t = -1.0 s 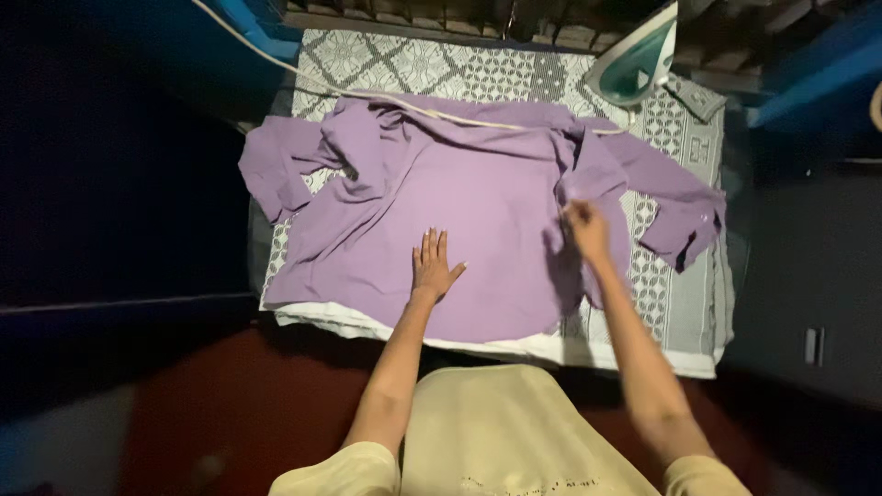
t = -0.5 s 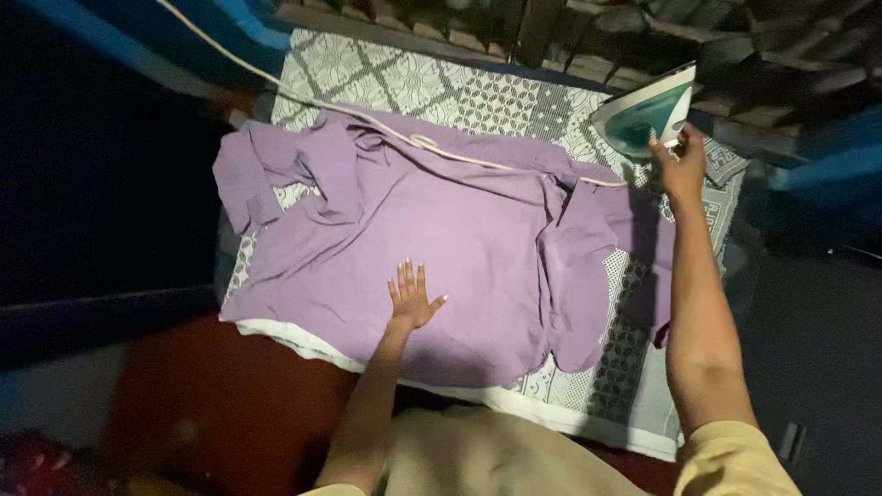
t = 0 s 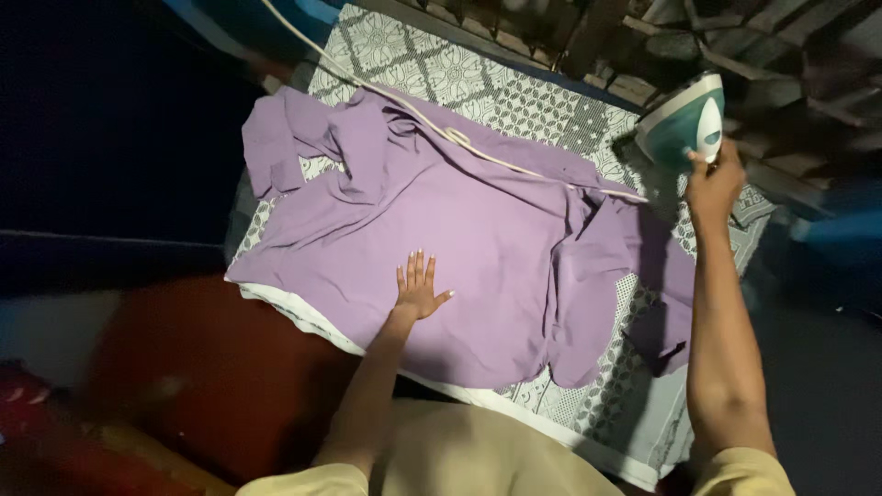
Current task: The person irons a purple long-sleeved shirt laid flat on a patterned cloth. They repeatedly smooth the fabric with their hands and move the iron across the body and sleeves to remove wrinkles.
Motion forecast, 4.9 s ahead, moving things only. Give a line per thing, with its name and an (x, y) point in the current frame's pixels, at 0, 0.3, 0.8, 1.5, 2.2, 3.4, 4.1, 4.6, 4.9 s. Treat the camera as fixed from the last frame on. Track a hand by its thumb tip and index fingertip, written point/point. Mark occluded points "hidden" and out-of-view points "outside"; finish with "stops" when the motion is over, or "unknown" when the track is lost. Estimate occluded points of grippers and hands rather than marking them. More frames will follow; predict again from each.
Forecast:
teal and white clothes iron: (686, 127) (643, 90) (461, 244) (486, 219) (459, 227) (469, 219) (480, 226) (477, 215) (471, 204)
left hand: (453, 293)/(431, 254) (426, 302)/(417, 259) (360, 265)/(366, 247) (355, 270)/(361, 250) (357, 262)/(364, 247) (373, 271)/(369, 234) (362, 265)/(365, 237) (373, 278)/(369, 244) (376, 281)/(371, 245)
right hand: (699, 153)/(711, 137) (660, 140)/(661, 117) (467, 257)/(440, 249) (470, 231)/(463, 222) (445, 241)/(440, 238) (456, 230)/(448, 229) (470, 252)/(456, 235) (452, 212)/(457, 199) (447, 201)/(454, 181)

